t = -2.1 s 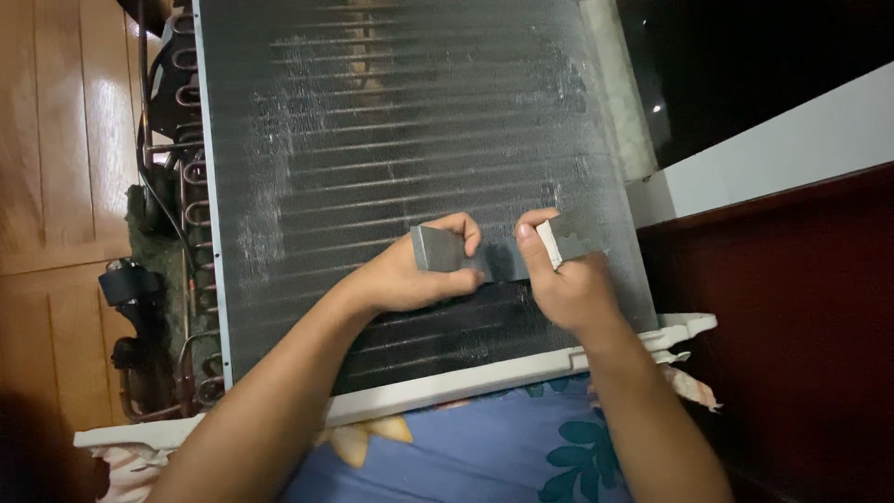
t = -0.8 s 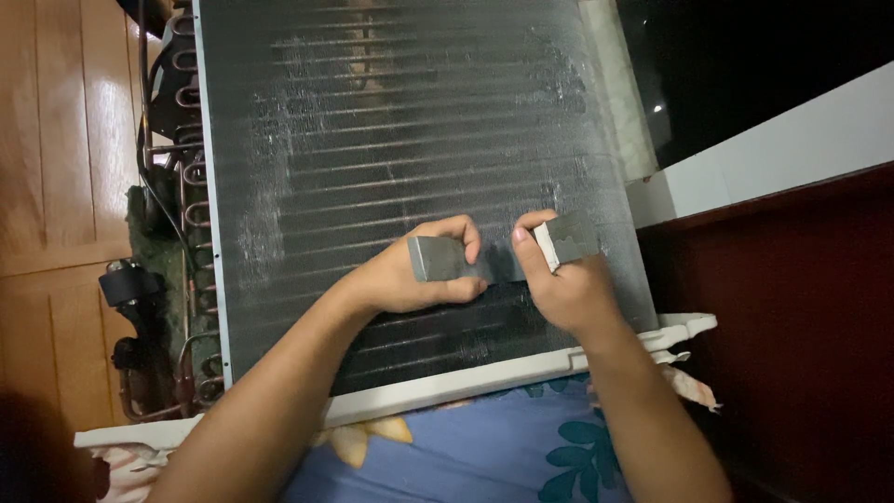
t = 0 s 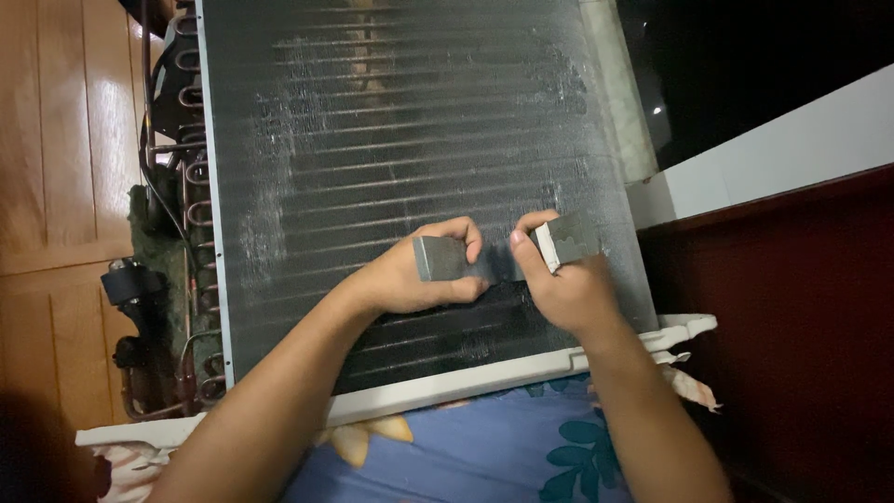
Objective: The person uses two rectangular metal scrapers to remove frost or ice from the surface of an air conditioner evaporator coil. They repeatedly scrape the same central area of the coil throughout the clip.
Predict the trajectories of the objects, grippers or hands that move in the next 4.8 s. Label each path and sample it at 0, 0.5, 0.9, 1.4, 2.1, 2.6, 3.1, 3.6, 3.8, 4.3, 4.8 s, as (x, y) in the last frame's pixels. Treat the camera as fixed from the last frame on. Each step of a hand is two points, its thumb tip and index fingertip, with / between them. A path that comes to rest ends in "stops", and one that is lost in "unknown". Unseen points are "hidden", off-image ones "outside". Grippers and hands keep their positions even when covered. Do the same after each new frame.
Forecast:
dark gray metal scraper: (447, 260) (446, 256) (448, 257) (448, 261) (450, 255) (451, 257) (444, 254) (418, 233) (409, 230) (385, 226) (365, 220)
metal scraper with white band: (549, 247) (550, 246) (550, 245) (549, 247) (549, 245) (550, 244) (554, 241) (591, 235) (639, 229) (646, 134) (619, 107)
left hand: (479, 298)/(472, 268) (477, 294)/(471, 264) (480, 295)/(473, 263) (478, 298)/(471, 270) (475, 281)/(472, 251) (479, 289)/(472, 259) (472, 285)/(472, 258) (457, 255)/(448, 236) (451, 247)/(437, 230) (429, 246)/(419, 225) (407, 231)/(393, 215)
right hand: (521, 235)/(513, 246) (518, 237)/(516, 247) (517, 238)/(517, 245) (516, 240)/(517, 248) (515, 238)/(518, 245) (520, 241)/(509, 234) (522, 238)/(510, 228) (546, 236)/(524, 202) (580, 246)/(559, 193) (572, 169)/(559, 124) (570, 140)/(540, 102)

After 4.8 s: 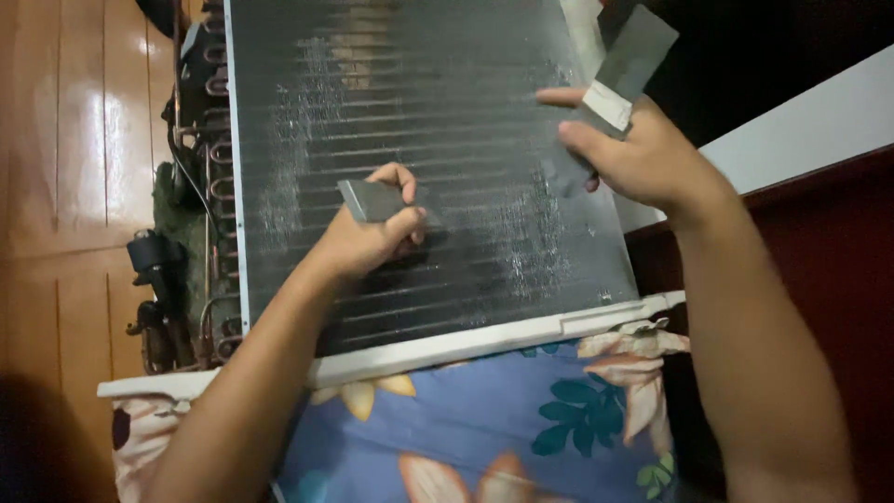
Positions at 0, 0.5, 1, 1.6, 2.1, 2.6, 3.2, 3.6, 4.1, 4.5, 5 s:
dark gray metal scraper: (381, 204) (384, 209) (382, 207) (380, 202) (387, 201) (399, 208) (385, 215) (376, 214) (384, 258) (395, 279) (333, 240)
metal scraper with white band: (609, 103) (577, 135) (567, 141) (546, 145) (550, 142) (533, 167) (518, 196) (550, 183) (514, 252) (505, 273) (470, 243)
left hand: (419, 216)/(407, 200) (428, 225)/(418, 209) (424, 221)/(415, 206) (420, 218)/(414, 204) (426, 217)/(420, 204) (435, 226)/(427, 211) (416, 237)/(417, 218) (414, 234)/(420, 216) (426, 284)/(429, 269) (424, 319)/(424, 295) (380, 253)/(377, 252)
right hand: (567, 132)/(540, 100) (545, 163)/(522, 137) (539, 182)/(515, 155) (526, 184)/(514, 168) (535, 182)/(566, 205) (518, 201)/(513, 194) (479, 200)/(493, 185) (500, 190)/(517, 174) (474, 276)/(484, 254) (473, 304)/(478, 279) (438, 283)/(430, 246)

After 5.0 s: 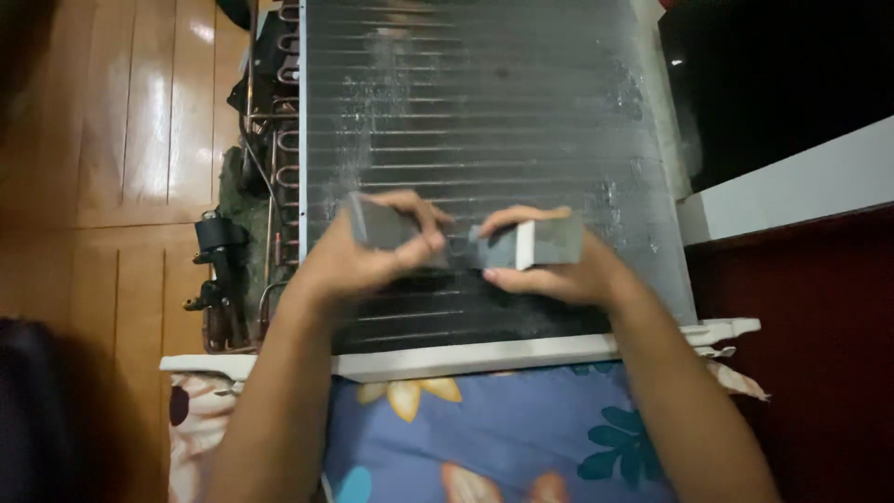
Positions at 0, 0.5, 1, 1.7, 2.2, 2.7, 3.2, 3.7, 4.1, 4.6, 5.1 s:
dark gray metal scraper: (394, 232) (331, 204) (311, 186) (311, 188) (309, 186) (310, 188) (301, 185) (472, 226) (456, 233) (460, 234) (465, 235)
metal scraper with white band: (527, 245) (476, 183) (421, 203) (423, 204) (419, 204) (419, 204) (444, 196) (596, 210) (582, 218) (577, 224) (565, 233)
left hand: (441, 249)/(435, 247) (376, 219)/(371, 222) (333, 191)/(352, 192) (333, 197)/(354, 196) (336, 195)/(350, 197) (335, 195)/(350, 197) (328, 187)/(344, 188) (492, 240)/(502, 231) (488, 247)/(486, 234) (494, 257)/(490, 232) (500, 262)/(487, 234)
right hand: (491, 283)/(485, 244) (439, 200)/(442, 167) (385, 230)/(386, 201) (399, 222)/(391, 198) (392, 226)/(387, 201) (395, 224)/(387, 197) (419, 216)/(410, 184) (580, 195)/(561, 197) (558, 214)/(548, 214) (546, 228)/(545, 218) (529, 242)/(536, 231)

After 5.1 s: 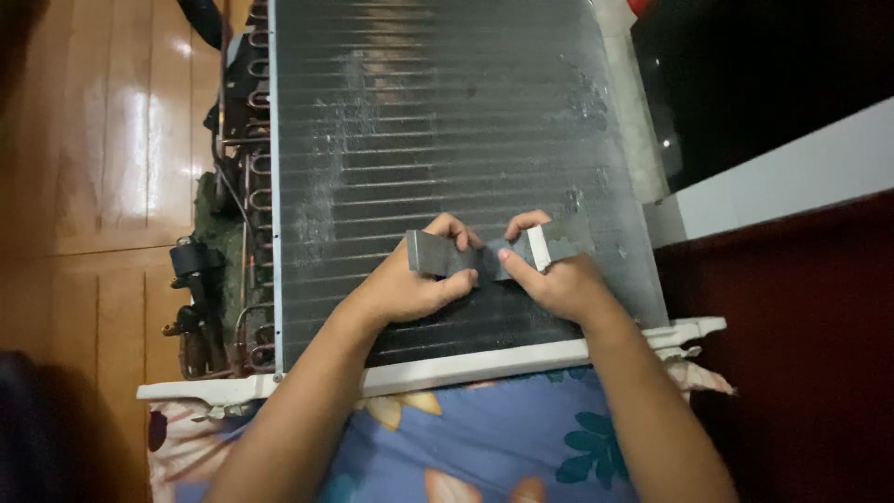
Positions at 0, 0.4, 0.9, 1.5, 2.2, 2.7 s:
left hand: (474, 281)/(460, 253) (473, 262)/(463, 252) (466, 265)/(465, 252) stops

